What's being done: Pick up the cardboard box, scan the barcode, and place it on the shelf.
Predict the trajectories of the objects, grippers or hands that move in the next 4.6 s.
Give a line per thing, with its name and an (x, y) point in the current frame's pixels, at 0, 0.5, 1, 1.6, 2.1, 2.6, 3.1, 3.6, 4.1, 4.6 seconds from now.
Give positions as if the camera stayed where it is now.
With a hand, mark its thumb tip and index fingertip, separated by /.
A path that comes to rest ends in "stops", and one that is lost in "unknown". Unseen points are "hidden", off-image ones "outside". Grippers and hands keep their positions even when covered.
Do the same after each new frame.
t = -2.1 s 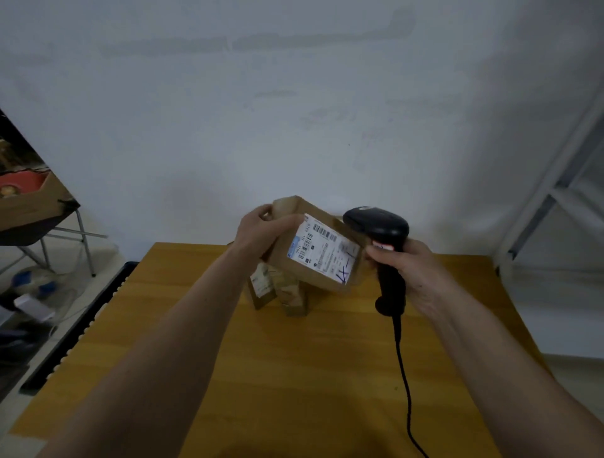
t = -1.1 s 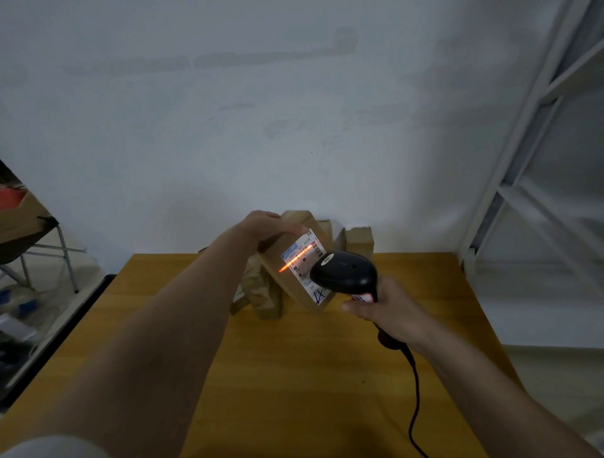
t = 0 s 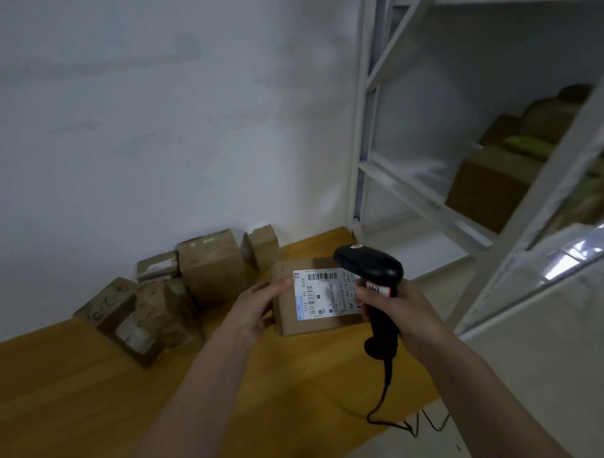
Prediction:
black handheld barcode scanner: (377, 293) outside outside outside outside outside outside outside outside outside
cardboard box with blue-and-white label: (316, 296) (515, 337) outside outside outside outside outside outside outside outside
left hand: (295, 282)/(286, 281) (556, 343)/(470, 306) outside outside outside outside outside outside outside outside
right hand: (354, 295)/(354, 290) outside outside outside outside outside outside outside outside outside

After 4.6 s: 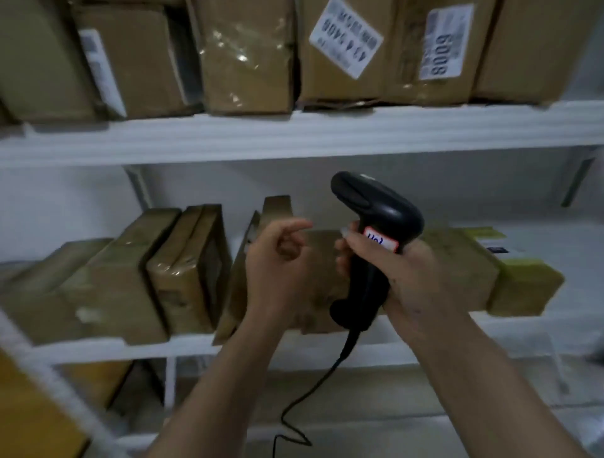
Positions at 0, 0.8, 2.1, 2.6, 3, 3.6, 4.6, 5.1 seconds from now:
black handheld barcode scanner: (373, 244) outside outside outside outside outside outside outside
long narrow taped cardboard box: hidden outside outside outside outside outside outside (5, 372)
left hand: (303, 249)/(313, 228) outside outside outside outside outside outside outside
right hand: (350, 242)/(348, 230) outside outside outside outside outside outside outside

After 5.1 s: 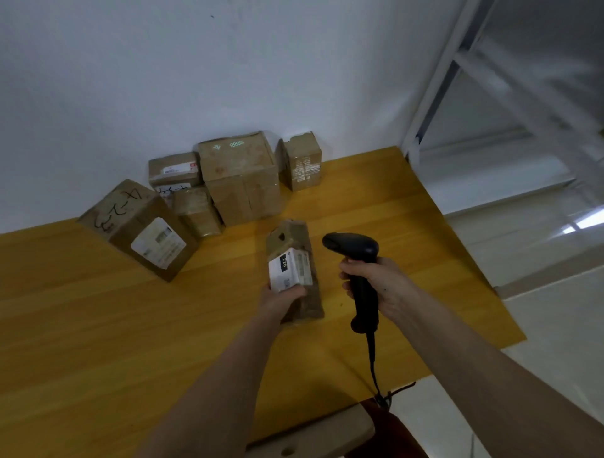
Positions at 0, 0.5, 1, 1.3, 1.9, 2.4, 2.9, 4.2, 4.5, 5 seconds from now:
black handheld barcode scanner: (360, 274) (345, 263) (351, 274) (353, 278) (453, 292) outside outside outside outside outside
long narrow taped cardboard box: (293, 270) (260, 243) (241, 223) (244, 219) (367, 219) outside outside outside outside outside
left hand: (307, 291)/(286, 286) (311, 260)/(291, 249) (290, 223)/(260, 221) (296, 217)/(260, 215) (377, 269)/(351, 226) outside/(592, 309) outside outside outside outside
right hand: (337, 268)/(339, 268) (319, 260)/(320, 263) (318, 271)/(314, 266) (319, 273)/(314, 267) (418, 281)/(419, 279) outside outside outside outside outside

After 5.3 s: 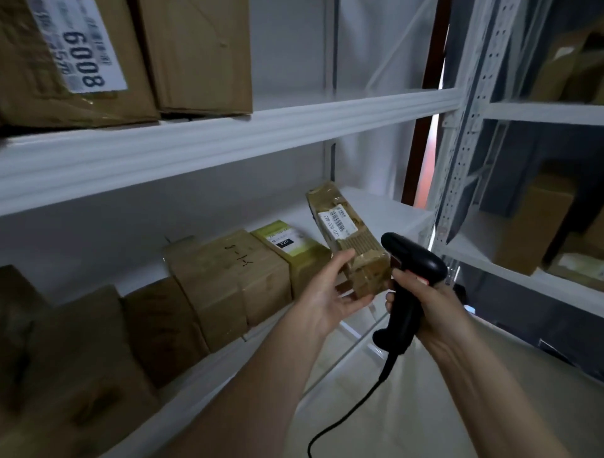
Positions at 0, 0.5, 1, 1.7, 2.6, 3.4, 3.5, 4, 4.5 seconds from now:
black handheld barcode scanner: (409, 285) (390, 266) (372, 277) (177, 447) hidden hidden hidden hidden hidden
long narrow taped cardboard box: (348, 238) (332, 242) (325, 240) (321, 264) stops
left hand: (363, 254)/(359, 259) (355, 247)/(352, 259) (341, 256)/(340, 261) (174, 450)/outside unknown
right hand: (389, 274)/(388, 271) (374, 257)/(377, 257) (356, 269)/(356, 268) outside unknown

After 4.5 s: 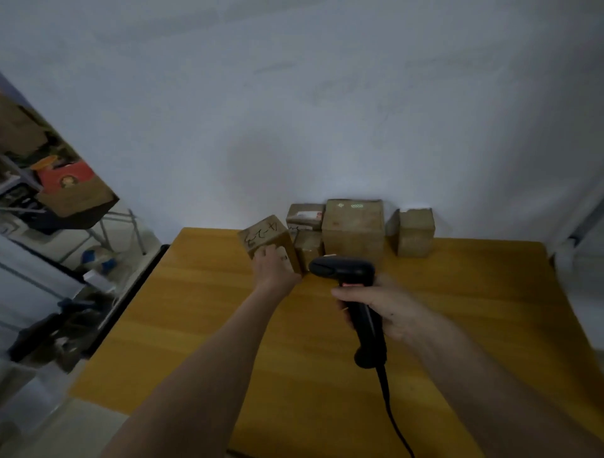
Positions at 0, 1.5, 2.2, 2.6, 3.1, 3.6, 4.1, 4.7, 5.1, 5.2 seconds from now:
black handheld barcode scanner: (358, 302) (398, 308) (439, 321) (461, 333) outside hidden hidden hidden hidden hidden
cardboard box marked 4-2-3: (269, 245) (359, 269) (376, 258) (407, 266) (538, 345) outside outside hidden hidden hidden
left hand: (301, 275)/(273, 248) (352, 317)/(349, 297) (386, 318)/(377, 294) (401, 331)/(396, 305) (511, 431)/(475, 354) outside unknown
right hand: (328, 297)/(332, 294) (372, 294)/(375, 296) (406, 302)/(409, 312) (425, 315)/(427, 317) outside unknown

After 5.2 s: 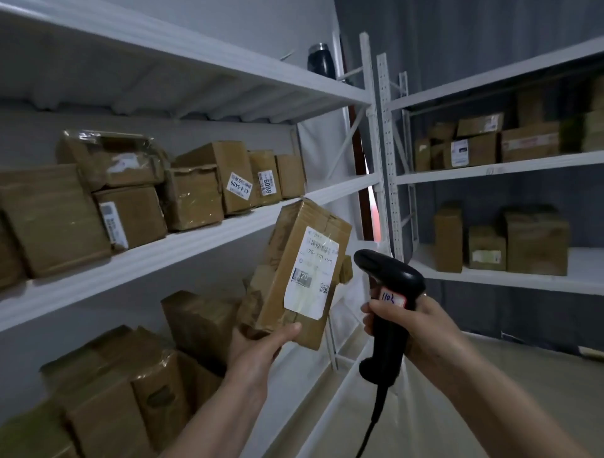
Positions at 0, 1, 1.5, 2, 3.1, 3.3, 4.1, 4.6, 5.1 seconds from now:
black handheld barcode scanner: (390, 307) (356, 168) (343, 177) (327, 179) (274, 301) (223, 372) hidden hidden hidden
cardboard box marked 4-2-3: (297, 274) (323, 155) (318, 173) (304, 176) hidden hidden hidden hidden hidden
left hand: (306, 332)/(270, 308) (336, 158)/(318, 128) (328, 167)/(307, 153) (312, 168)/(295, 157) (232, 348)/(230, 340) (172, 433)/(165, 426) unknown
right hand: (373, 316)/(367, 296) (348, 165)/(347, 165) (334, 174)/(333, 174) (319, 178)/(318, 176) (274, 308)/(260, 311) (215, 388)/(203, 387) unknown

